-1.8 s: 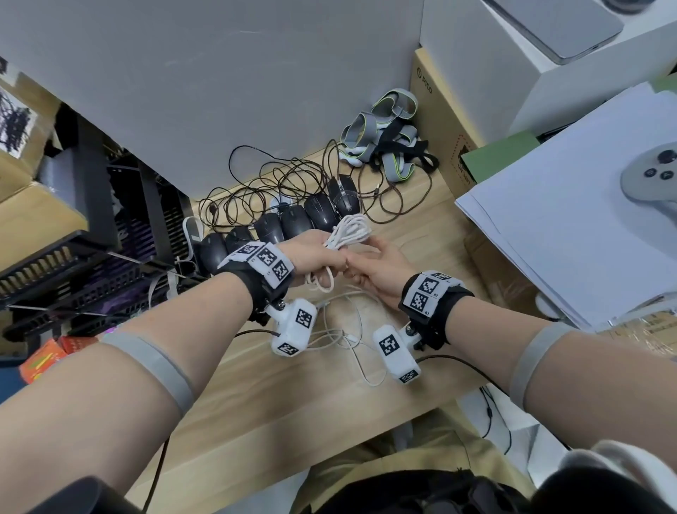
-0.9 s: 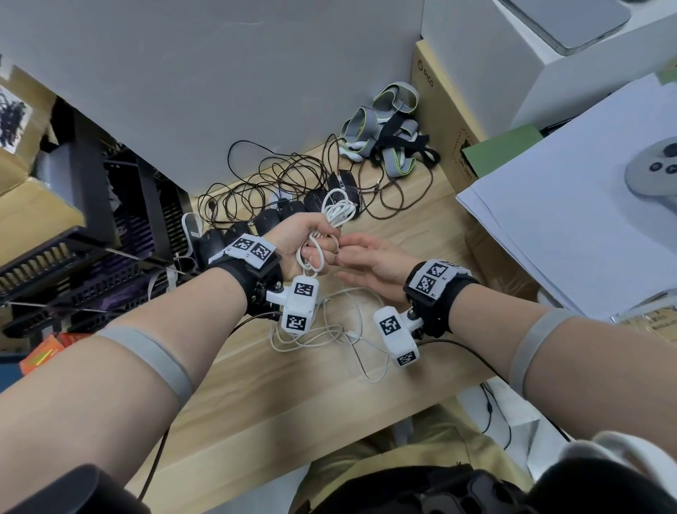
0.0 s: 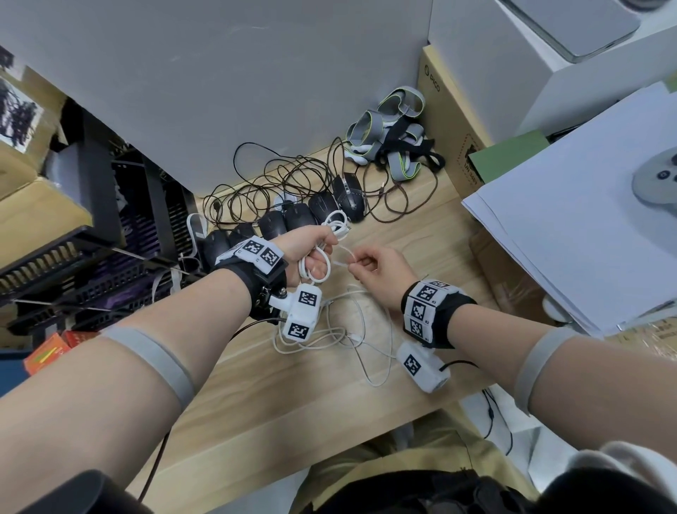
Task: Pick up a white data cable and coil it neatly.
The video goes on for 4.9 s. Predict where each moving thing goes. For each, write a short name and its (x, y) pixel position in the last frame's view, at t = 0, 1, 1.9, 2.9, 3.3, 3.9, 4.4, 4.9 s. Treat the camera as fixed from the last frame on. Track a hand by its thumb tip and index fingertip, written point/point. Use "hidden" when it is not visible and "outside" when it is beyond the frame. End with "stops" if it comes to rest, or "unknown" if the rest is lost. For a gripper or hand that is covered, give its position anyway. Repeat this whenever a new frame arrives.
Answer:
white data cable: (325, 242) (333, 237) (329, 234) stops
left hand: (335, 248)/(321, 248) (342, 244)/(330, 245) (342, 254)/(324, 260) (348, 251)/(336, 258) stops
right hand: (350, 265)/(346, 263) (350, 260)/(351, 252) (341, 258)/(343, 251) (346, 255)/(349, 246) (345, 257)/(351, 246) (345, 255)/(353, 241) (346, 250)/(356, 237) (348, 248)/(355, 235)

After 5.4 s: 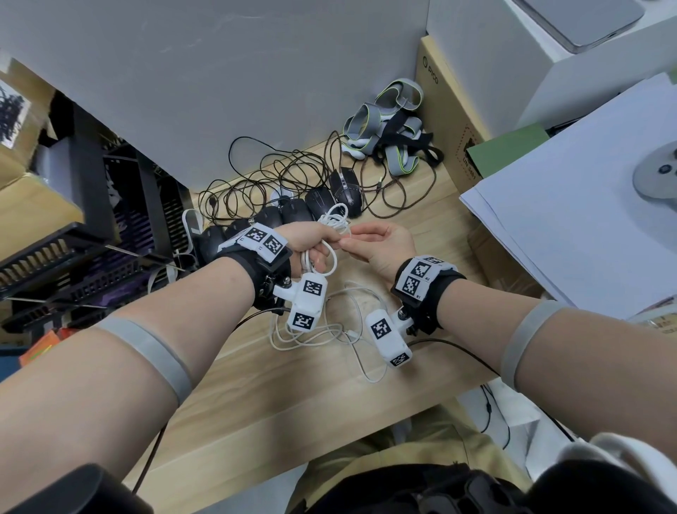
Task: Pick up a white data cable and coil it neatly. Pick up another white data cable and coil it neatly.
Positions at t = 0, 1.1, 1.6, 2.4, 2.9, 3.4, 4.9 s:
white data cable: (330, 228) (333, 212) (340, 224) (336, 213) (346, 240) (372, 261) (433, 265)
white data cable: (340, 331) (340, 331) (340, 331) (340, 331) (340, 331) (340, 331) (315, 327)
left hand: (338, 244)/(334, 245) (347, 244)/(337, 234) (342, 242)/(332, 243) (333, 225)/(321, 238) (354, 257)/(338, 265) (369, 278)/(362, 278) (285, 321)/(282, 331)
right hand: (340, 245)/(348, 234) (347, 252)/(354, 238) (351, 252)/(351, 259) (365, 251)/(366, 255) (348, 269)/(339, 280) (374, 276)/(373, 286) (345, 339)/(346, 327)

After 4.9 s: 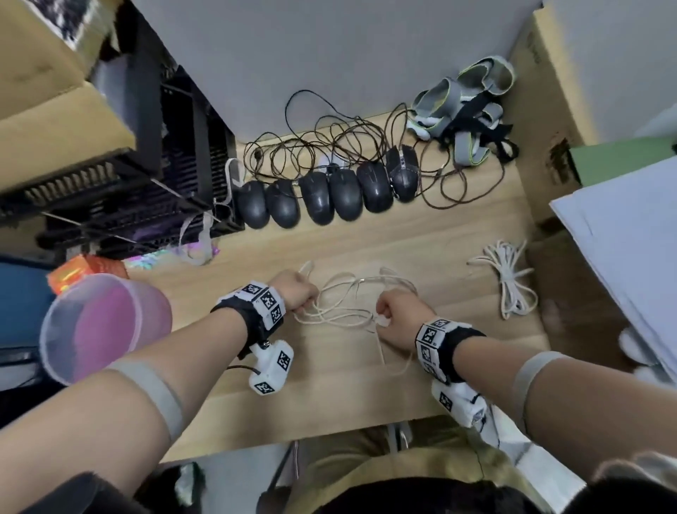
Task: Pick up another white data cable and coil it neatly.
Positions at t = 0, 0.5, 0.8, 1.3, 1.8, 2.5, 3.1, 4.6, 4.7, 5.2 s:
white data cable: (349, 307) (368, 310) (383, 310) (378, 304) (381, 298) (371, 313) (385, 312) (412, 312) (414, 309) (415, 303)
left hand: (315, 294)/(311, 303) (364, 292)/(355, 294) (407, 248)/(400, 252) (384, 224)/(390, 231) (355, 162)/(353, 171) (372, 231)/(365, 242) (402, 195)/(390, 230) (415, 227)/(365, 246) (409, 257)/(362, 252) (408, 230)/(365, 253)
right hand: (374, 325)/(377, 313) (406, 324)/(398, 311) (408, 249)/(413, 234) (384, 209)/(384, 211) (372, 200)/(368, 221) (388, 215)/(388, 228) (378, 227)/(384, 211) (397, 252)/(404, 246) (406, 246)/(408, 249) (381, 199)/(371, 196)

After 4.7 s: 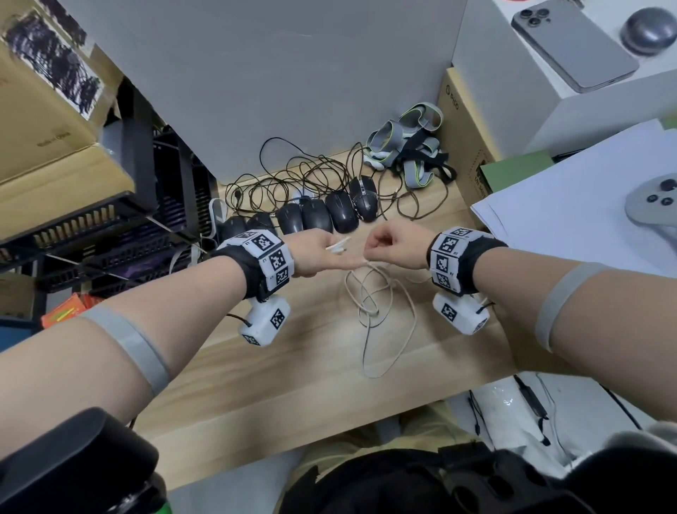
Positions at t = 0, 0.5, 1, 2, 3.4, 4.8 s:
white data cable: (372, 299) (371, 293) (363, 296) (350, 273) (346, 250) (338, 219)
left hand: (367, 259)/(330, 262) (364, 238)/(331, 260) (324, 195)/(333, 228) (380, 214)/(347, 247) (350, 175)/(326, 217) (371, 226)/(346, 241)
right hand: (365, 253)/(368, 256) (339, 216)/(331, 215) (342, 246)/(329, 249) (345, 237)/(349, 222) (343, 253)/(347, 264) (364, 206)/(379, 227)

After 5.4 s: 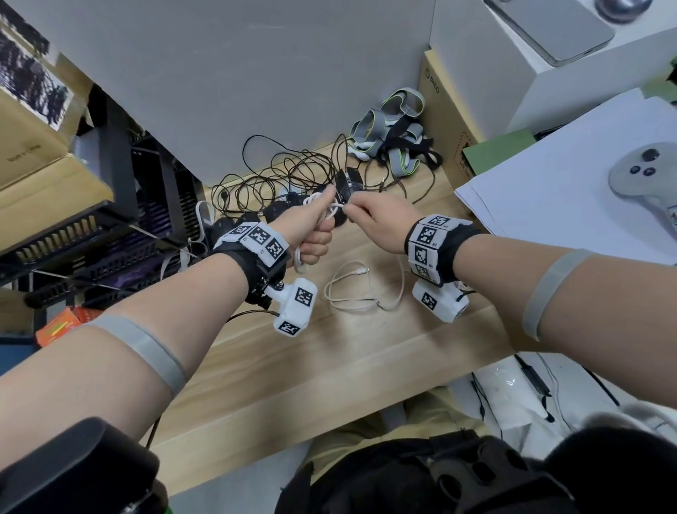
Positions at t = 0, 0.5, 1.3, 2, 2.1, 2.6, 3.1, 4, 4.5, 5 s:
white data cable: (318, 209) (319, 201) (304, 200) (322, 214) (324, 215) (319, 211) (325, 204) (303, 195) (324, 211) (325, 216)
left hand: (339, 185)/(322, 224) (345, 191)/(334, 222) (327, 192)/(314, 212) (352, 215)/(332, 236) (358, 216)/(335, 239) (350, 217)/(331, 230) (349, 178)/(322, 220) (340, 184)/(316, 209) (366, 203)/(331, 237) (359, 226)/(331, 240)
right hand: (344, 208)/(359, 222) (358, 220)/(353, 232) (335, 281)/(347, 295) (357, 220)/(355, 232) (352, 221)/(350, 233) (364, 212)/(360, 225) (350, 195)/(350, 211) (332, 277)/(338, 285) (344, 220)/(357, 228) (347, 207)/(353, 217)

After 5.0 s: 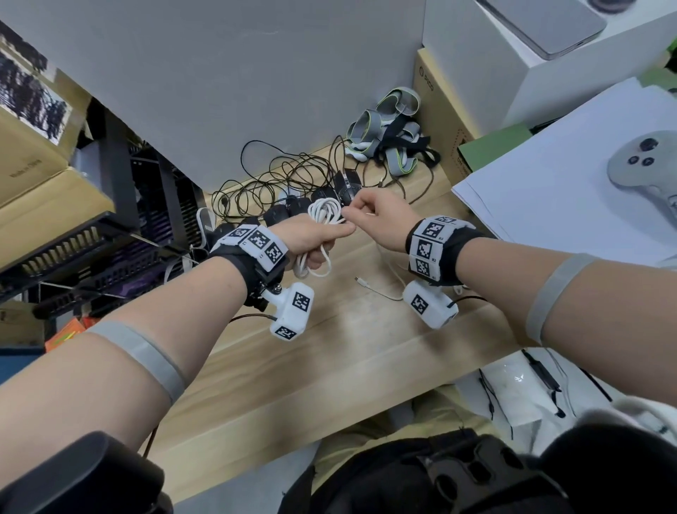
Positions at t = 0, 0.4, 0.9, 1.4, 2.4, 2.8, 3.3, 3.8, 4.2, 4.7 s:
white data cable: (323, 218) (301, 202) (329, 209) (341, 203) (331, 217) (323, 221) (309, 203) (307, 210) (330, 231) (339, 265)
left hand: (357, 227)/(329, 242) (326, 185)/(308, 214) (380, 219)/(344, 237) (370, 222)/(353, 229) (371, 214)/(337, 249) (355, 225)/(332, 249) (327, 193)/(334, 214) (339, 193)/(321, 232) (368, 259)/(337, 264) (352, 291)/(342, 289)
right hand: (344, 209)/(351, 219) (366, 241)/(361, 252) (330, 258)/(333, 255) (331, 238)/(330, 230) (330, 251)/(343, 251) (370, 208)/(370, 216) (329, 252)/(328, 266) (337, 255)/(336, 258) (335, 234)/(348, 224) (330, 262)/(331, 255)

